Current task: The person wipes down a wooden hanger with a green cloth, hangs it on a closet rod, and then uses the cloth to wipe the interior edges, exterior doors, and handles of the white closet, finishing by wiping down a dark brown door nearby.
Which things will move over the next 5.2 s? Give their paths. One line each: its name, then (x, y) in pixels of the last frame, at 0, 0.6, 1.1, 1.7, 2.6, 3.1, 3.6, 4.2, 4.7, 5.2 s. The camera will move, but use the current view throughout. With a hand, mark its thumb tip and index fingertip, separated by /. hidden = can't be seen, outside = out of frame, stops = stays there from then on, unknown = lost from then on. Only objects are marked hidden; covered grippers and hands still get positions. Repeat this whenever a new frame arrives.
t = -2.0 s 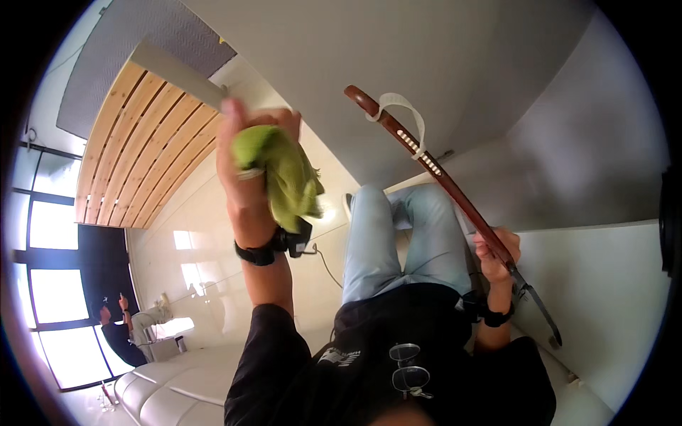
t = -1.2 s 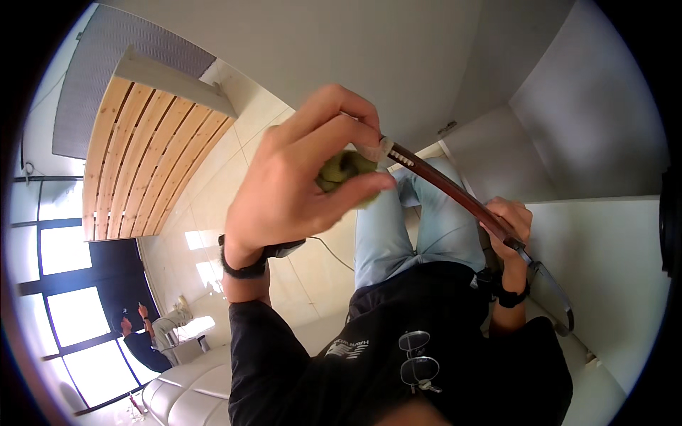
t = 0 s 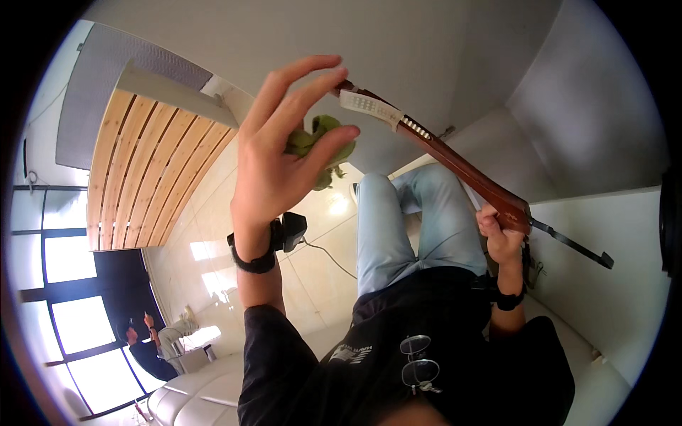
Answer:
brown wooden hanger: (505, 208) (491, 206) (505, 201) (513, 179) (493, 194) (469, 184) (450, 182) (521, 167) (551, 155) (543, 143)
green cloth: (320, 147) (331, 141) (327, 153) (341, 160) (405, 144) (415, 155) (387, 123) (488, 205) (457, 245) (424, 250)
left hand: (343, 122)/(335, 68) (293, 85)/(315, 80) (303, 88)/(303, 67) (319, 147)/(305, 102) (360, 148)/(390, 120) (398, 146)/(404, 133) (374, 123)/(384, 112) (476, 205)/(487, 175) (445, 249)/(456, 216) (413, 245)/(422, 220)
right hand: (478, 216)/(479, 218) (466, 216)/(470, 216) (480, 212)/(480, 211) (502, 209)/(485, 220) (474, 217)/(464, 219) (451, 207)/(437, 200) (440, 196)/(435, 188) (528, 182)/(509, 174) (567, 171)/(535, 158) (559, 155)/(533, 136)

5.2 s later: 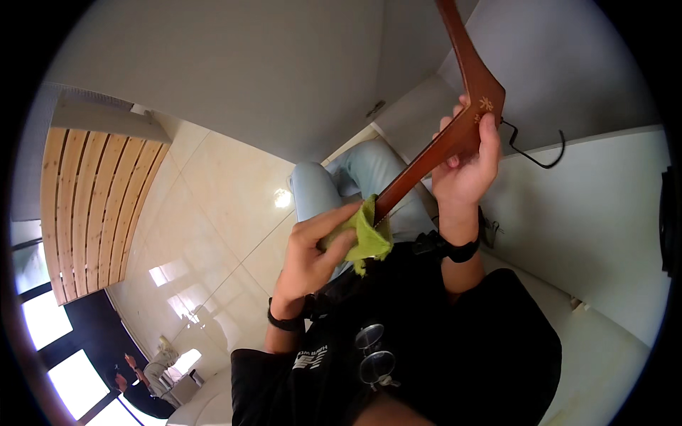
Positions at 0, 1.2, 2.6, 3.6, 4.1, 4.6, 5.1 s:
brown wooden hanger: (481, 101) (449, 112) (555, 1) hidden hidden hidden hidden
green cloth: (364, 234) (380, 223) (373, 191) (329, 170) (319, 171) (317, 168) (296, 167)
left hand: (352, 231)/(357, 203) (376, 195)/(388, 191) (358, 180)/(365, 168) (306, 142)/(314, 148) (297, 146)/(307, 147) (290, 144)/(301, 142) (266, 148)/(275, 148)
right hand: (500, 112)/(468, 96) (433, 142)/(417, 128) (484, 81)/(458, 81) unknown

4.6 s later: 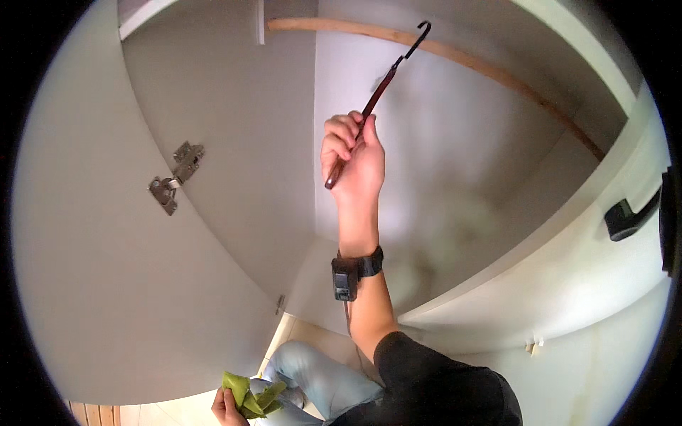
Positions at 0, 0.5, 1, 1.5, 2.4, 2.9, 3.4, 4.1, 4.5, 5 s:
brown wooden hanger: (380, 89) (397, 97) (389, 100) stops
green cloth: (252, 396) (235, 411) (181, 410) outside (129, 419) (77, 396) (80, 359) (154, 408) (172, 406) (164, 408)
left hand: (223, 387)/(230, 381) (209, 407)/(214, 402) (179, 421)/(164, 408) outside/(126, 403) unknown
right hand: (376, 112)/(363, 119) (353, 156)/(340, 162) (207, 424)/(183, 403) (179, 424)/(166, 417) (96, 352)/(101, 348) unknown

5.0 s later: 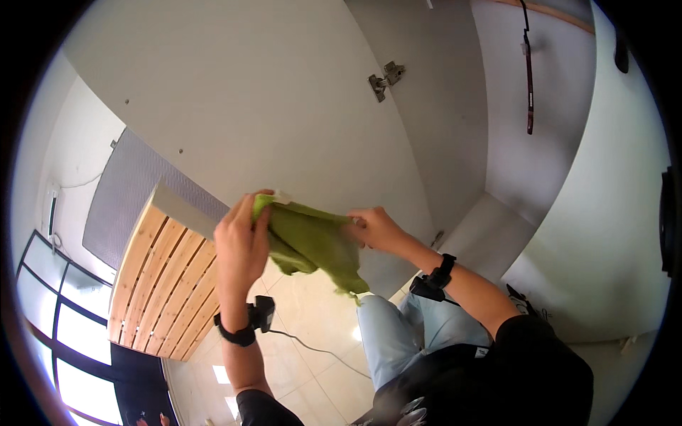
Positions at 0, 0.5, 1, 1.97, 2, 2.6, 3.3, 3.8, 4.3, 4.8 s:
green cloth: (309, 240) (312, 168) (292, 79) (372, 93) (371, 94) (370, 93) (353, 135) (330, 196) (328, 179) (372, 169)
left hand: (263, 204)/(267, 191) (236, 193)/(246, 188) (281, 94)/(255, 64) (372, 123)/(372, 95) (371, 125)/(372, 97) (368, 101)/(367, 71) (355, 148)/(344, 123) (327, 212)/(319, 191) (317, 200)/(310, 182) (359, 194)/(354, 174)
right hand: (349, 222)/(347, 223) (367, 112)/(365, 92) (305, 90)/(299, 57) (374, 116)/(378, 92) (374, 117)/(378, 94) (385, 123)/(395, 100) (373, 149)/(382, 121) (343, 212)/(334, 195) (351, 193)/(337, 181) (374, 180)/(372, 156)

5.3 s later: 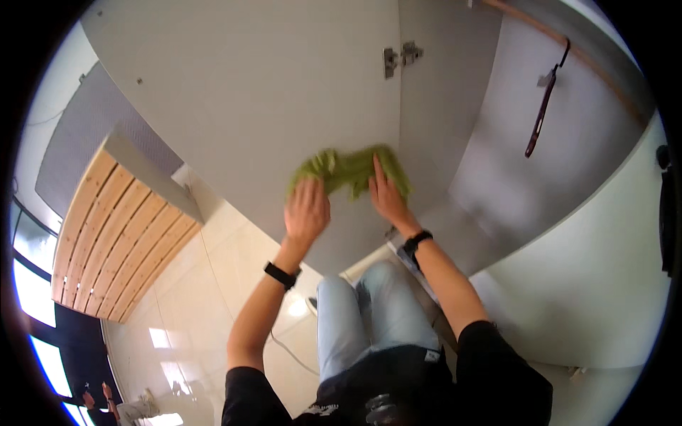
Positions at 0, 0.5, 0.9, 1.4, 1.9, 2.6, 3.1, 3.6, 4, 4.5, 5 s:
green cloth: (348, 170) (287, 166) (318, 221) (340, 111) (356, 215) (304, 187) (333, 200) (367, 190) (343, 183) (285, 226) (281, 205)
white closet door with lettering: (266, 75) (266, 75) (266, 75) (266, 75) (266, 75) (266, 75) (266, 75) (266, 75) (266, 75) (266, 75) (277, 86)
left hand: (320, 194)/(316, 175) (256, 190)/(242, 168) (293, 243)/(292, 227) (322, 123)/(314, 95) (334, 237)/(337, 224) (287, 207)/(278, 190) (303, 235)/(304, 221) (342, 220)/(346, 204) (305, 215)/(299, 200) (273, 239)/(255, 222) (254, 222)/(259, 209)
right hand: (368, 178)/(373, 153) (295, 180)/(285, 156) (328, 225)/(312, 217) (373, 113)/(385, 92) (374, 216)/(375, 195) (307, 202)/(299, 184) (339, 209)/(327, 191) (374, 199)/(377, 176) (358, 171)/(364, 145) (290, 238)/(276, 225) (282, 223)/(274, 196)

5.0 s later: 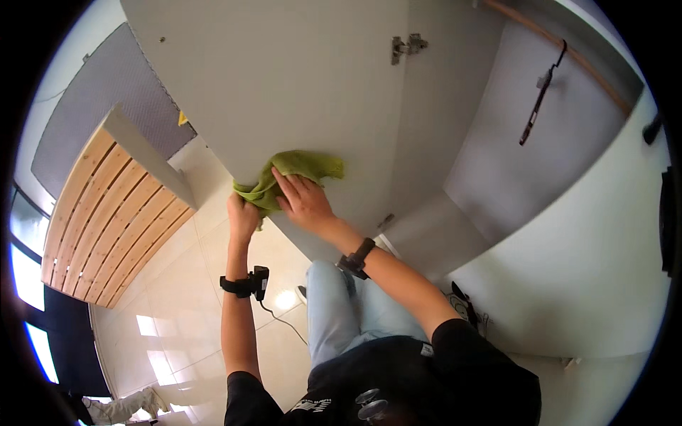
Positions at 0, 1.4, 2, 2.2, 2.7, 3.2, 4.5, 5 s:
green cloth: (280, 178) (430, 270) (478, 256) (480, 252) (509, 280) (523, 296) (515, 248) (507, 249)
white closet door with lettering: (288, 59) (462, 85) (493, 96) (496, 91) (481, 110) stops
left hand: (251, 194)/(257, 182) (413, 274)/(416, 245) (452, 269)/(467, 243) (451, 266)/(468, 240) (466, 249)/(473, 239) (491, 253)/(507, 236) (509, 244)/(525, 218) (489, 247)/(513, 227)
right hand: (280, 195)/(275, 166) (428, 279)/(451, 250) (480, 260)/(508, 246) (480, 259)/(510, 248) (523, 293)/(549, 292) (550, 305)/(577, 310) (505, 263)/(525, 251) (494, 269)/(509, 255)

